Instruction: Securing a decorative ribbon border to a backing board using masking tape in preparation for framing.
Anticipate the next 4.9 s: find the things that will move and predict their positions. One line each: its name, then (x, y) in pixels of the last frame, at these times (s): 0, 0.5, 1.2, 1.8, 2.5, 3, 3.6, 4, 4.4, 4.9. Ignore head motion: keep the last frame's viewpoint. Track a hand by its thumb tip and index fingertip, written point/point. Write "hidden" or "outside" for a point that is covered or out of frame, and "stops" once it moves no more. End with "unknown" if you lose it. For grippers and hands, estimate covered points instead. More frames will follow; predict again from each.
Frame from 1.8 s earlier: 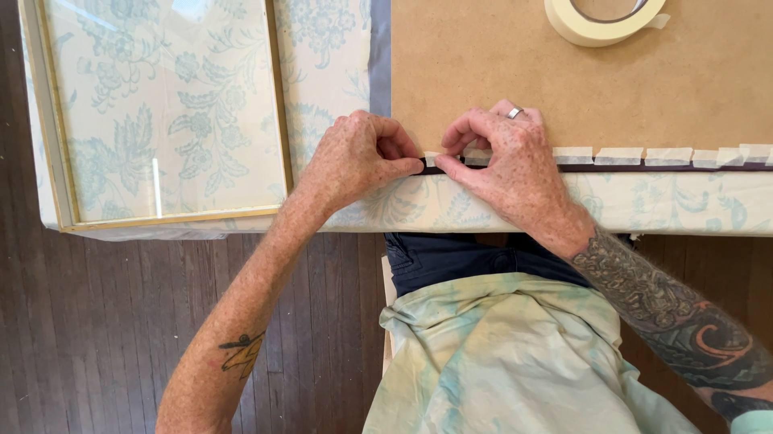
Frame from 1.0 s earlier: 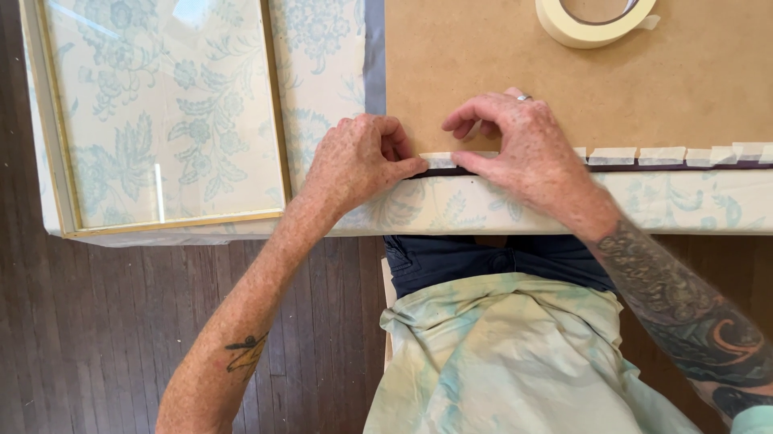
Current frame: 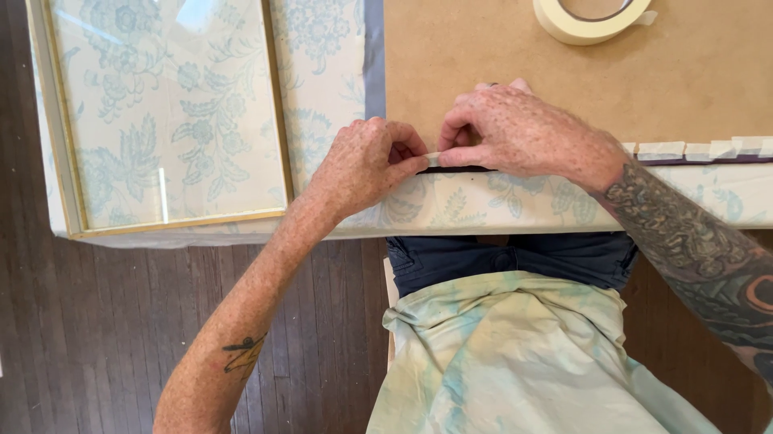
cream masking tape roll: (592, 6) (592, 6) (592, 6) (592, 6) (592, 6) (592, 6) outside outside outside outside
short masking tape strip: (435, 158) (437, 157) (435, 155) (433, 153) (437, 154) (454, 159) stops
short masking tape strip: hidden hidden hidden hidden hidden hidden hidden (690, 49) (701, 38) (687, 48)
left hand: (424, 163)/(419, 164) (434, 161)/(421, 163) (429, 158)/(411, 159) (427, 162)/(410, 149) (424, 150)/(404, 132) (420, 143)/(403, 121) (605, 37)/outside (659, 54)/(676, 32) (685, 42)/(692, 33) (695, 33)/(681, 30)
right hand: (438, 162)/(451, 160) (441, 162)/(457, 157) (440, 160)/(455, 153) (435, 158)/(458, 153) (460, 144)/(460, 137) (464, 138)/(460, 122) (643, 22)/outside (682, 64)/(705, 27) (691, 43)/(707, 38) (668, 49)/(694, 54)

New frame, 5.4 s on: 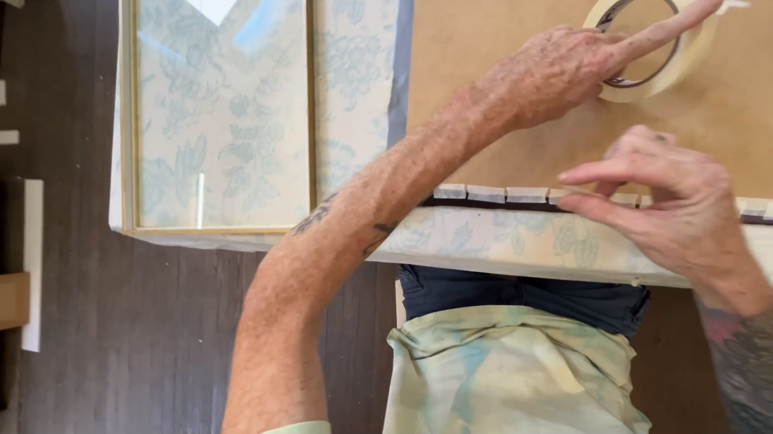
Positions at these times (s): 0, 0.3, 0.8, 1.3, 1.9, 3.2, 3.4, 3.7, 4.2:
cream masking tape roll: (646, 39) (669, 45) (656, 49) (630, 100) stops
short masking tape strip: (572, 188) (558, 216) (597, 218) (457, 196) (416, 189) (404, 199) stops
left hand: (592, 52)/(698, 16) (674, 110)/(753, 42) (645, 115)/(747, 33) (410, 215)/(409, 193) (389, 197)/(395, 196) (387, 201)/(388, 186) (386, 200)/(388, 185) (384, 201)/(390, 184) (392, 200)/(389, 188)
right hand: (574, 206)/(574, 178) (550, 236)/(548, 211) (594, 225)/(595, 212) (466, 206)/(457, 175) (415, 189)/(416, 172) (408, 200)/(421, 181) stops

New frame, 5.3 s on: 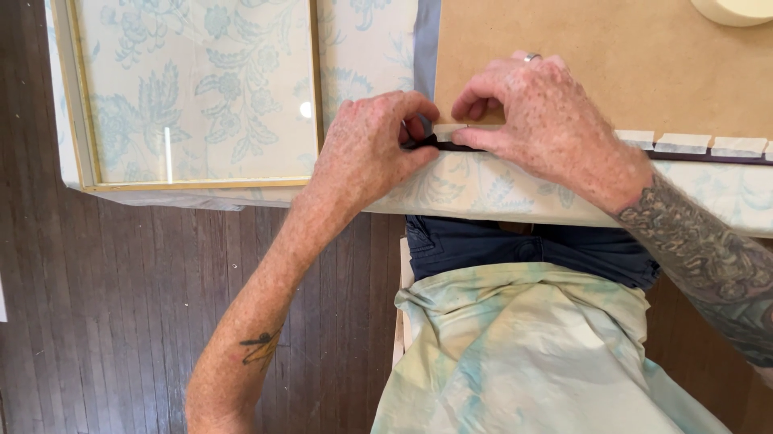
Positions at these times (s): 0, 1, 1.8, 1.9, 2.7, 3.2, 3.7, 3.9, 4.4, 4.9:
left hand: (426, 149)/(433, 125) (446, 135)/(434, 133) (423, 121)/(420, 129) (423, 122)/(419, 128) (439, 141)/(412, 92) (441, 135)/(414, 90) (441, 140)/(416, 88) (439, 139)/(416, 88) (440, 138)/(417, 95) (447, 110)/(432, 94)
right hand: (450, 139)/(462, 119) (457, 135)/(468, 133) (454, 134)/(466, 132) (456, 133)/(466, 133) (458, 137)/(467, 100) (477, 104)/(490, 116) (468, 115)/(475, 115) (471, 123)/(490, 134) (459, 125)/(470, 124) (623, 67)/(618, 52)

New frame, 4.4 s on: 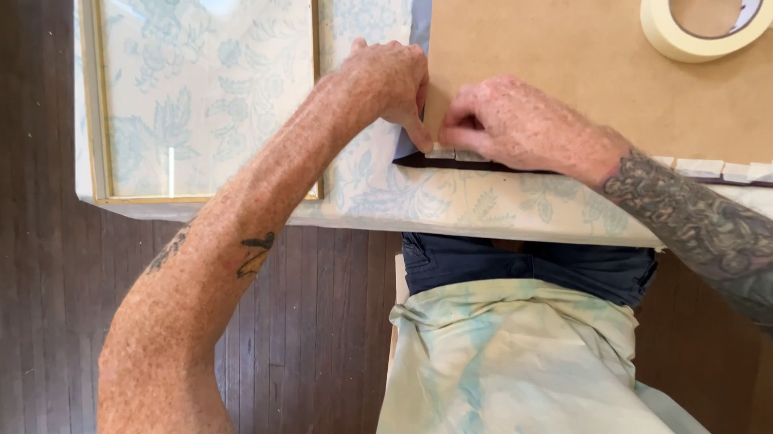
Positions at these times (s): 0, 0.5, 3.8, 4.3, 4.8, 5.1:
brown backing board with fabric border: (618, 72) (618, 72) hidden outside (668, 158) (650, 129)
short masking tape strip: (440, 152) outside stops
left hand: (427, 154)/(407, 114) (433, 128)/(419, 113) outside unknown
right hand: (443, 141)/(454, 140) (584, 91)/(579, 78) unknown

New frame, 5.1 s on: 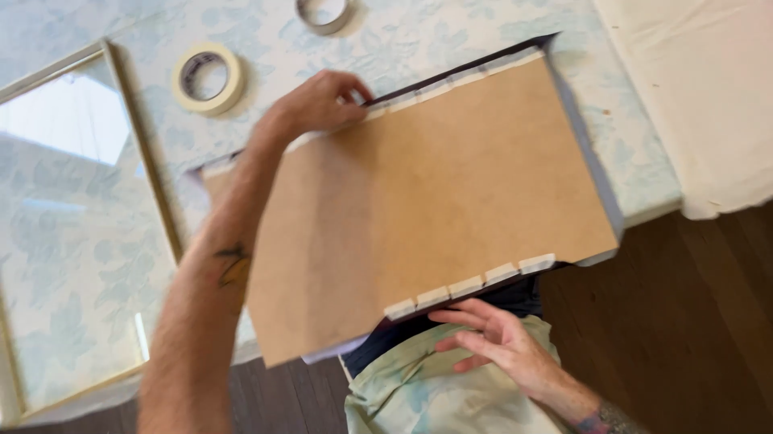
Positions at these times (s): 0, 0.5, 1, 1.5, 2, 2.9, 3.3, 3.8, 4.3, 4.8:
cream masking tape roll: (207, 78) (207, 78) (207, 78) (207, 78) (207, 78) (207, 78) (207, 78) (179, 57) (179, 65) (179, 65)
brown backing board with fabric border: (411, 199) (400, 150) (373, 151) (379, 149) (367, 149) (396, 155) (404, 156) stops
left hand: (359, 112)/(371, 105) (350, 49)/(362, 48) (183, 111)/(173, 92) (178, 109)/(188, 120) (201, 189)/(226, 194) (234, 268)/(226, 279) (192, 133)/(181, 100) (187, 91)/(190, 70) (240, 189)/(241, 168) (328, 308)/(306, 263)
right hand: (460, 337)/(446, 312) (475, 310)/(457, 302) (371, 154)/(367, 120) (256, 84)/(262, 87) (254, 63)/(262, 73) (276, 88)/(276, 83) (355, 79)/(342, 51) (339, 95)/(325, 72) (479, 111)/(460, 87) (595, 229)/(593, 194)

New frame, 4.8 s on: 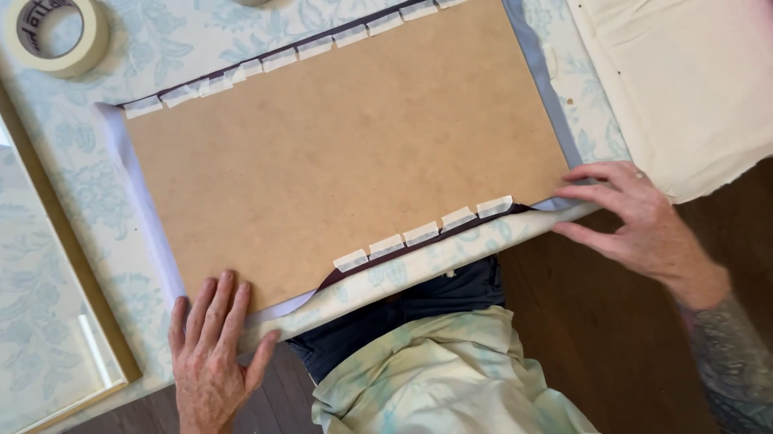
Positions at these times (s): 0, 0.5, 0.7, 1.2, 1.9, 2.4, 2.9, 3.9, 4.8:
left hand: (276, 331)/(245, 283) (245, 340)/(241, 326) (237, 354)/(229, 337) (224, 360)/(220, 344) (243, 170)/(193, 110) (422, 51)/outside (431, 50)/outside (441, 52)/(429, 2) (373, 117)/(346, 56)
right hand: (558, 228)/(556, 191) (580, 203)/(575, 192) (587, 205)/(585, 197) (592, 207)/(587, 191) (459, 63)/outside (432, 50)/outside (447, 59)/outside (462, 37)/outside (466, 28)/outside

